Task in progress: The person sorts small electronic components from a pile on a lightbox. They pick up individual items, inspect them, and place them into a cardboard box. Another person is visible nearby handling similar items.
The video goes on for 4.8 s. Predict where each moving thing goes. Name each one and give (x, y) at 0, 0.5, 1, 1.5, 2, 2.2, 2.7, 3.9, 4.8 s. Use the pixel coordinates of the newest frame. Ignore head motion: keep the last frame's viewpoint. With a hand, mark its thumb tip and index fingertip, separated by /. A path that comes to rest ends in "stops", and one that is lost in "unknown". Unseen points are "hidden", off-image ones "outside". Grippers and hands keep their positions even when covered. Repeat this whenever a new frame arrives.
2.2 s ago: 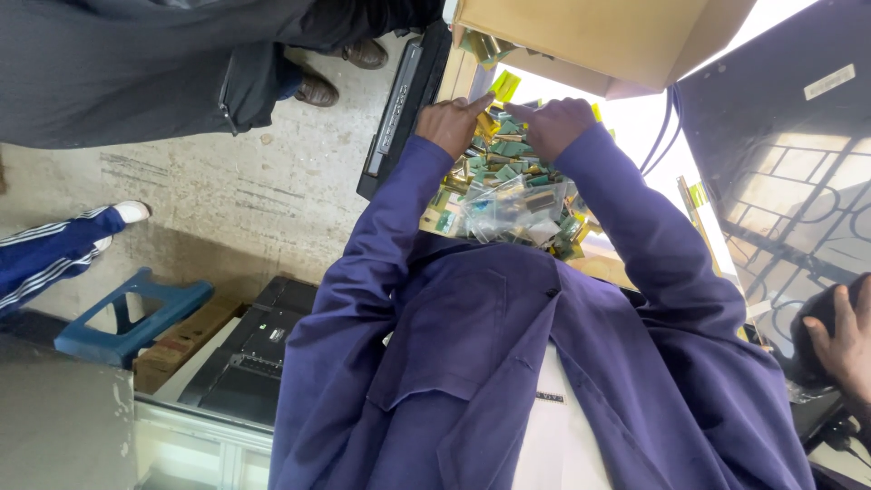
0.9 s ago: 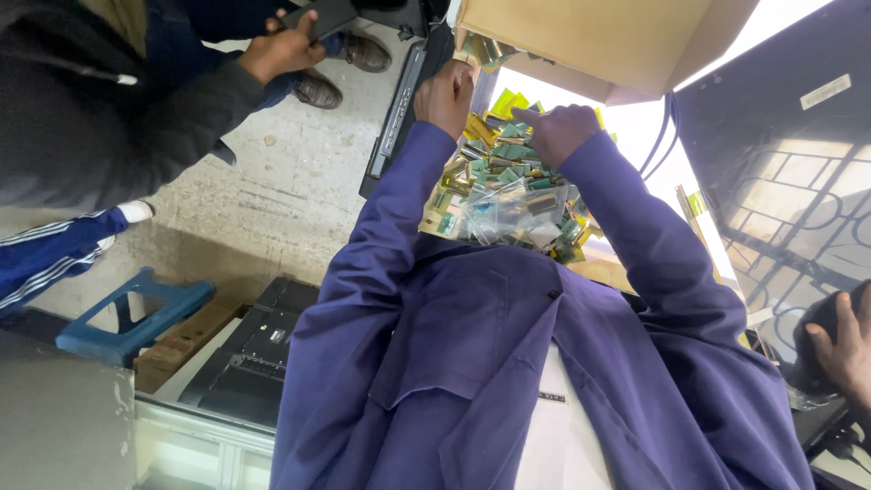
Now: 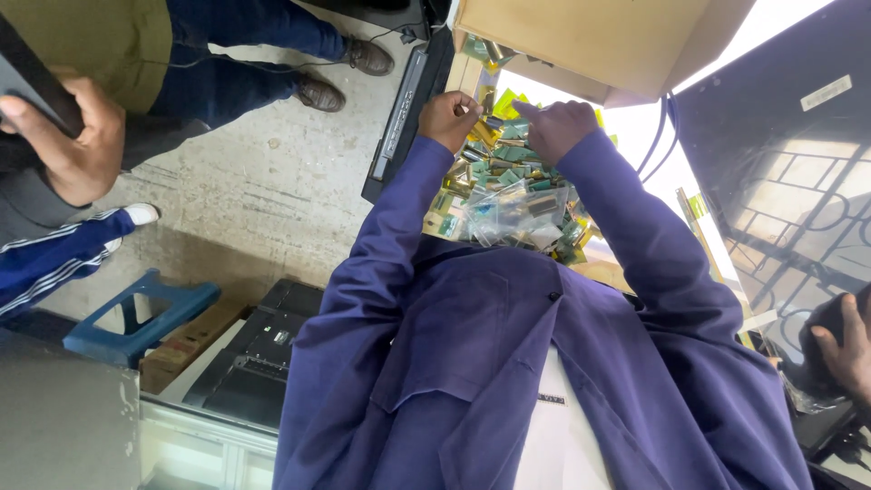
yellow-green film chip with silver center: hidden hidden hidden hidden hidden hidden (523, 107) (524, 108) (542, 124)
left hand: (480, 107)/(476, 114) (503, 102)/(503, 107) (510, 97)/(505, 100) (509, 97)/(505, 101) (502, 95)/(500, 99) (504, 92)/(497, 95) (488, 99)/(482, 104) (512, 106)/(509, 101) (526, 132)/(526, 143)
right hand: (536, 122)/(518, 104) (540, 138)/(522, 123) (541, 143)/(527, 128) (541, 148)/(526, 133) (545, 134)/(531, 107) (549, 132)/(528, 108) (545, 137)/(533, 110) (549, 139)/(538, 110) (551, 123)/(551, 126)

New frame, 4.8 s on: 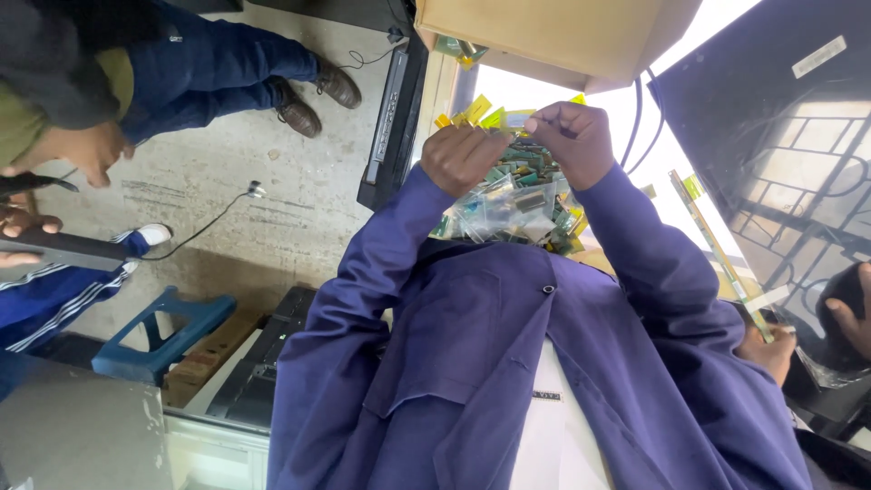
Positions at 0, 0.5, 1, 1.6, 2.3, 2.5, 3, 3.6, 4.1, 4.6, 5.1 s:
yellow-green film chip with silver center: (516, 121) (520, 129) (519, 131) (521, 133) (553, 192) (561, 215) (570, 235) (575, 233) (573, 225) (573, 221) (592, 216)
left hand: (499, 132)/(500, 142) (501, 132)/(502, 130) (497, 132)/(500, 135) (498, 134)/(501, 139) (530, 182)/(531, 194) (539, 210)/(539, 219) (545, 232)/(544, 236) (546, 236)/(542, 239) (545, 227)/(536, 234) (547, 223)/(535, 230) (544, 214)/(550, 212)
right hand: (525, 119)/(527, 121) (532, 130)/(534, 132) (532, 138)/(532, 135) (532, 141)/(536, 138) (570, 204)/(577, 211) (575, 231)/(587, 232) (582, 247)/(593, 249) (594, 243)/(602, 249) (592, 237)/(597, 244) (597, 229)/(599, 229) (611, 215)/(616, 227)

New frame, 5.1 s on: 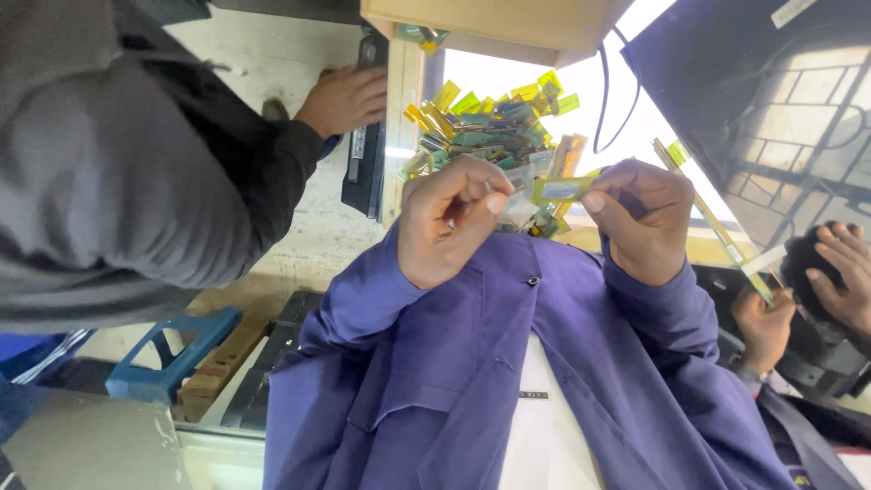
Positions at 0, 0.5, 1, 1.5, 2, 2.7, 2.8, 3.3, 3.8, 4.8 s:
yellow-green film chip with silver center: (562, 191) (584, 175) (585, 182) (570, 200) (568, 207) (573, 210) (574, 212) (576, 213) stops
left hand: (502, 195)/(509, 192) (440, 179)/(448, 182) (446, 181)/(452, 184) (544, 193)/(545, 180) (572, 198)/(571, 203) (577, 203)/(573, 205) stops
right hand: (581, 187)/(588, 199) (610, 178)/(611, 189) (610, 188)/(609, 201) (595, 204)/(597, 210) (597, 213)/(593, 215) (599, 216)/(596, 216) (599, 218)/(595, 215) (589, 218)/(596, 220) stops

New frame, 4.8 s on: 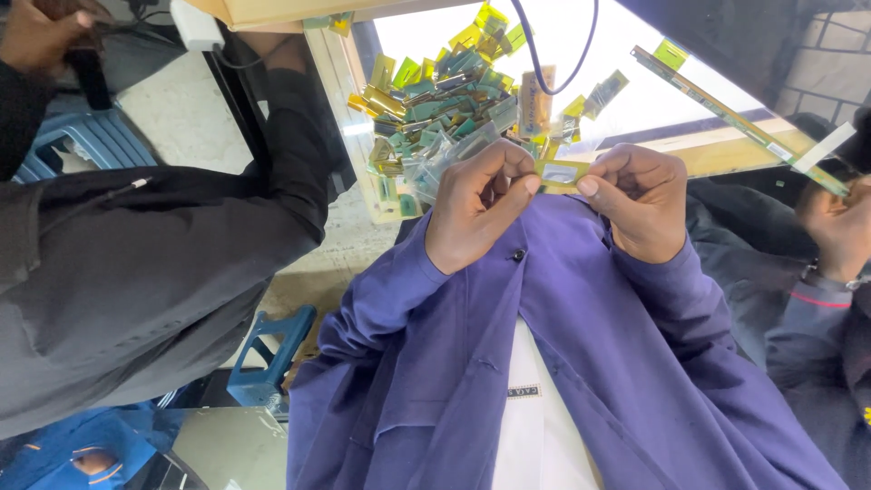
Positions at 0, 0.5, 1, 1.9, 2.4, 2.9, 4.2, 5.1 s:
yellow-green film chip with silver center: (561, 173) (563, 173) (561, 170) (400, 20) outside stops
left hand: (536, 175)/(537, 177) (535, 176)/(536, 179) (530, 173)/(536, 178) (356, 190)/(355, 180) (319, 119)/(307, 88) (343, 86)/(319, 41) (327, 1)/outside (263, 39)/(246, 24)
right hand: (570, 177)/(585, 174) (576, 174)/(590, 174) (575, 174)/(590, 174) (425, 57)/(410, 56) (390, 111)/(378, 95) (380, 64)/(346, 35) (401, 56)/(376, 46) (383, 39)/(333, 8)

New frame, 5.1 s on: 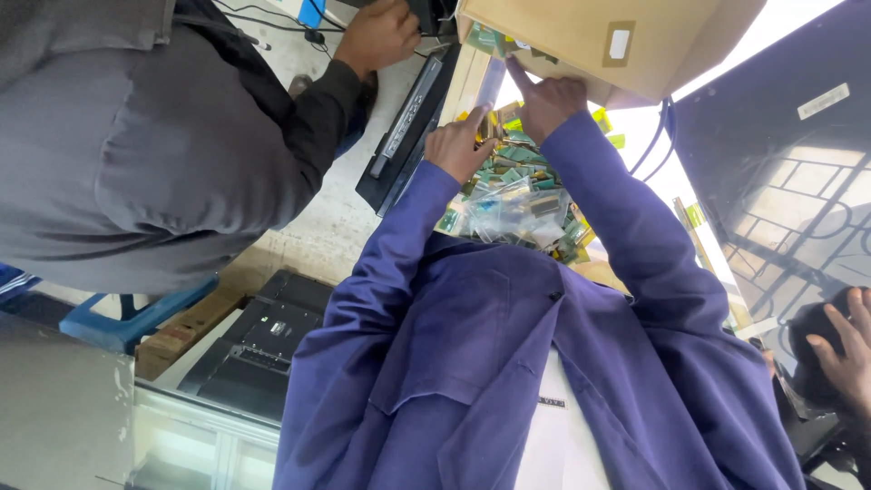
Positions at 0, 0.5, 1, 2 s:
left hand: (433, 42)/(431, 24) (481, 88)/(485, 45) (473, 108)/(499, 81) (474, 112)/(491, 81)
right hand: (537, 104)/(513, 60) (534, 101)/(506, 57) (546, 125)/(518, 100) (545, 121)/(511, 92)

